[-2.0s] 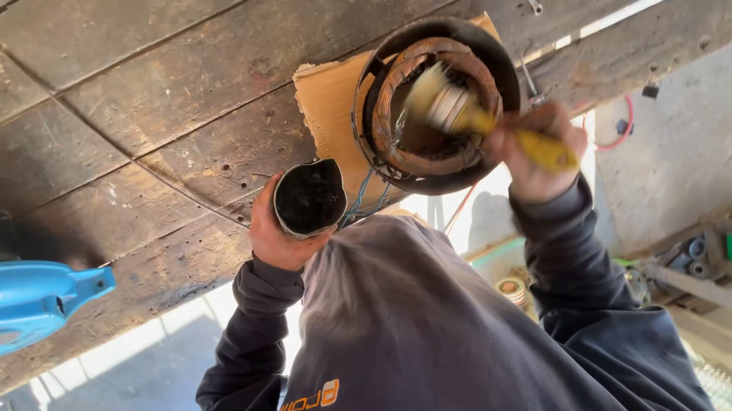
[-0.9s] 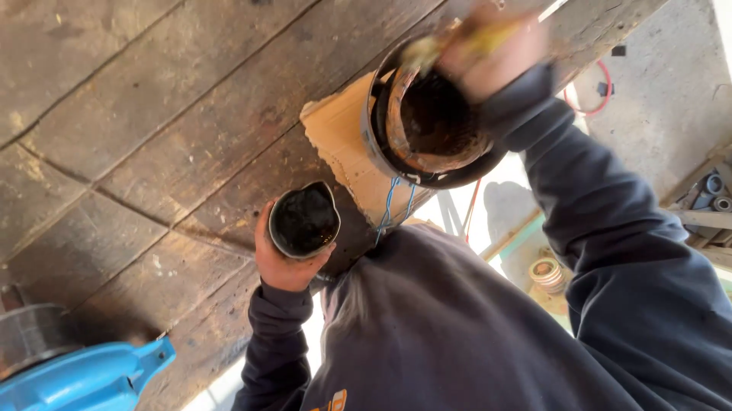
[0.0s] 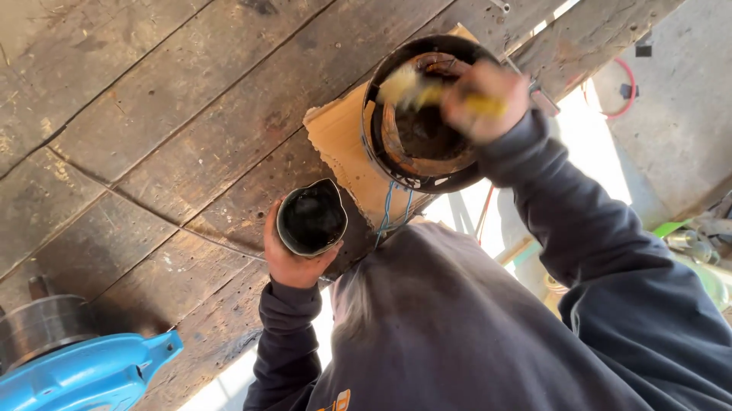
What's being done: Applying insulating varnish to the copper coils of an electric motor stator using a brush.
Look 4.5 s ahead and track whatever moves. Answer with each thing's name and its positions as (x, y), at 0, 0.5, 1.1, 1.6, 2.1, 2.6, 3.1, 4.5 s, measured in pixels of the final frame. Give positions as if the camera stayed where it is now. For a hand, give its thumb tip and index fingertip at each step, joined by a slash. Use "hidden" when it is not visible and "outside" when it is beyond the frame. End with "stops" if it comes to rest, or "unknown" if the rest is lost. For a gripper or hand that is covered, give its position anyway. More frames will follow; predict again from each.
yellow-handled paintbrush: (444, 96) (439, 85) (395, 234) (481, 121) (446, 105) (455, 104) (462, 108) (519, 151)
metal varnish can with spout: (311, 218) (317, 225) (349, 228) (333, 212) (312, 219) (308, 219) (308, 222) (354, 211)
left hand: (337, 242)/(277, 199) (345, 251)/(281, 210) (371, 248)/(317, 206) (355, 233)/(303, 197) (336, 233)/(282, 205) (334, 236)/(280, 211) (332, 238)/(279, 211) (373, 233)/(326, 195)
right hand: (444, 99)/(458, 97) (435, 107)/(448, 104) (399, 234)/(408, 222) (484, 122)/(496, 124) (440, 131)/(450, 128) (457, 127)/(457, 128) (458, 128)/(460, 124) (535, 154)/(527, 153)

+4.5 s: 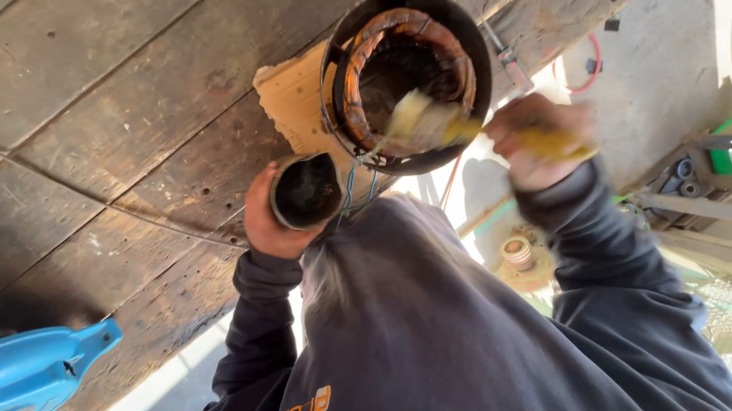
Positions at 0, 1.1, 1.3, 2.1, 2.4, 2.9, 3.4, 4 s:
yellow-handled paintbrush: (486, 132) (512, 49) (502, 112) (404, 69) (422, 109) (391, 230) (489, 172) (476, 168)
metal varnish can with spout: (307, 191) (269, 175) (267, 176) (269, 175) (270, 181) (301, 211) (325, 206) (300, 197)
left hand: (329, 213)/(273, 172) (296, 198)/(233, 165) (296, 200)/(232, 165) (297, 199)/(232, 163) (296, 203)/(235, 165) (322, 231)/(267, 188) (341, 233)/(292, 183) (320, 220)/(265, 174)
right hand: (503, 137)/(495, 134) (518, 52)/(530, 63) (497, 93)/(508, 75) (384, 60)/(392, 41) (420, 118)/(417, 99) (390, 232)/(403, 216) (504, 175)/(498, 172) (490, 143)/(506, 153)

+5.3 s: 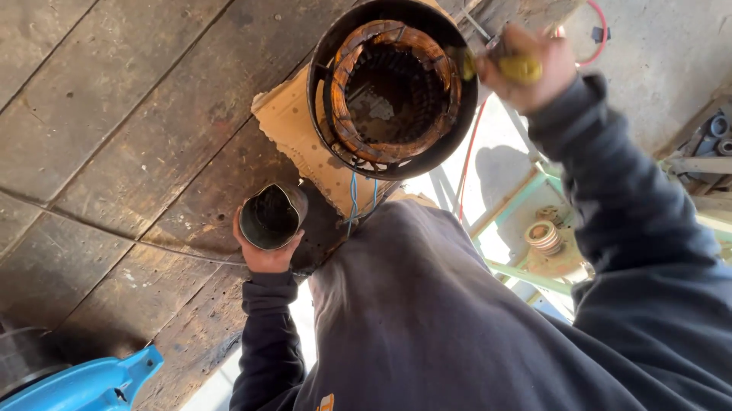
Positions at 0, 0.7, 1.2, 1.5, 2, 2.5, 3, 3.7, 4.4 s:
yellow-handled paintbrush: (494, 66) (438, 22) (406, 44) (381, 60) (360, 214) (363, 206) (401, 73) (304, 46) (325, 63)
metal varnish can with spout: (272, 217) (270, 216) (273, 213) (275, 213) (299, 217) (309, 216) (292, 216) (268, 217) (266, 219)
left hand: (301, 235)/(238, 209) (299, 232)/(237, 206) (301, 233)/(241, 206) (301, 232)/(242, 204) (324, 234)/(266, 204) (333, 230)/(275, 204) (316, 229)/(253, 206) (291, 228)/(234, 207) (290, 231)/(229, 208)
right hand: (486, 65)/(503, 64) (421, 35)/(431, 20) unknown

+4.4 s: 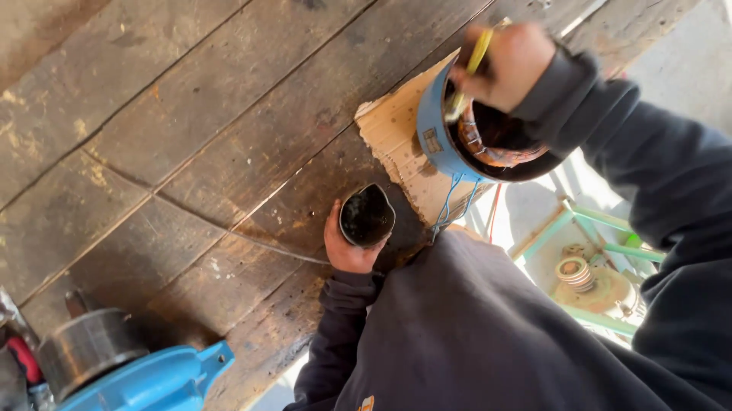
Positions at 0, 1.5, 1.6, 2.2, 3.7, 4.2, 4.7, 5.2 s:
yellow-handled paintbrush: (470, 71) (472, 237) (468, 233) (535, 144) (548, 221) (604, 144) (584, 152) (542, 195)
metal varnish can with spout: (367, 216) (420, 225) (441, 225) (437, 220) (371, 186) (369, 199) (365, 211) (371, 208)
left hand: (386, 230)/(336, 202) (431, 250)/(397, 206) (450, 248)/(419, 208) (449, 246)/(410, 207) (386, 213)/(349, 165) (387, 224)/(343, 183) (387, 233)/(336, 200) (392, 232)/(342, 198)
right hand: (466, 47)/(480, 34) (477, 246)/(482, 230) (457, 243)/(465, 229) (558, 136)/(567, 135) (552, 188)/(563, 196) (593, 136)/(609, 149) (565, 156)/(584, 156) (534, 205)/(558, 203)

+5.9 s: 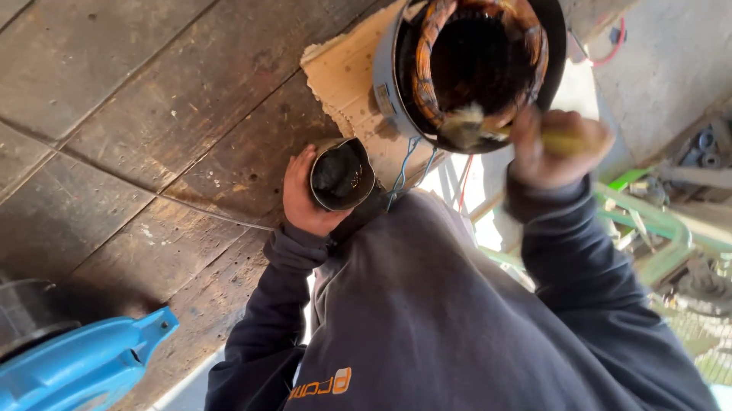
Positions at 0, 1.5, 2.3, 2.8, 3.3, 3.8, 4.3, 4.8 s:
yellow-handled paintbrush: (512, 135) (580, 110) (522, 160) (499, 120) (535, 130) (524, 30) (488, 54) (496, 30)
metal varnish can with spout: (341, 175) (330, 183) (370, 183) (324, 169) (316, 173) (309, 165) stops
left hand: (351, 194)/(306, 151) (354, 206)/(304, 162) (387, 207)/(340, 164) (349, 191)/(294, 152) (341, 196)/(283, 157) (334, 189)/(278, 149) (332, 194)/(275, 153) (329, 191)/(272, 151)
right hand: (527, 118)/(542, 142) (570, 91)/(591, 120) (537, 165)/(532, 155) (505, 105)/(532, 123) (525, 131)/(546, 133) (502, 51)/(519, 52) (495, 76)/(498, 73) (486, 16)/(490, 34)

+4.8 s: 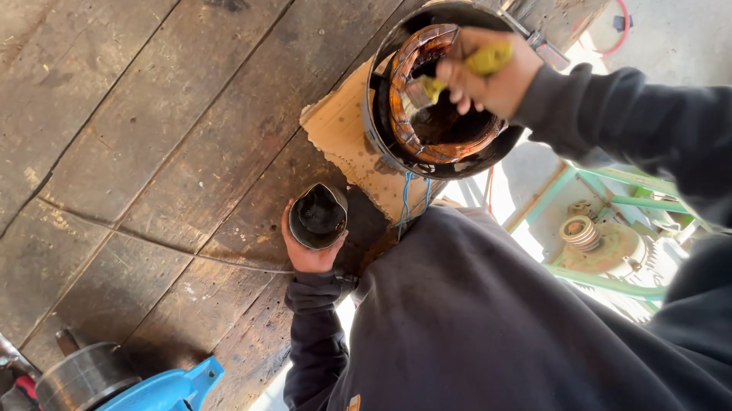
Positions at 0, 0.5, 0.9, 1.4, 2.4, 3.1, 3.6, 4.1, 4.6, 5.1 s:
yellow-handled paintbrush: (453, 75) (445, 112) (454, 105) (452, 105) (476, 46) (407, 229) (498, 104) (469, 116) (445, 99) (448, 64)
metal varnish can with spout: (318, 217) (317, 219) (317, 218) (316, 218) (322, 214) (381, 217) (330, 210) (308, 215) (303, 215) (298, 217)
left hand: (343, 234)/(287, 206) (343, 236)/(287, 208) (344, 235)/(288, 208) (344, 236)/(290, 205) (347, 234)/(291, 205) (400, 240)/(352, 210) (358, 227)/(299, 205) (337, 227)/(274, 209) (333, 230)/(271, 208) (328, 232)/(264, 213)
right hand: (441, 67)/(450, 79) (433, 120)/(444, 110) (434, 118)/(443, 110) (448, 111)/(442, 99) (467, 45)/(468, 52) (407, 246)/(405, 226) (506, 120)/(525, 99) (458, 120)/(466, 105) (437, 114)/(450, 100) (441, 77)/(442, 70)

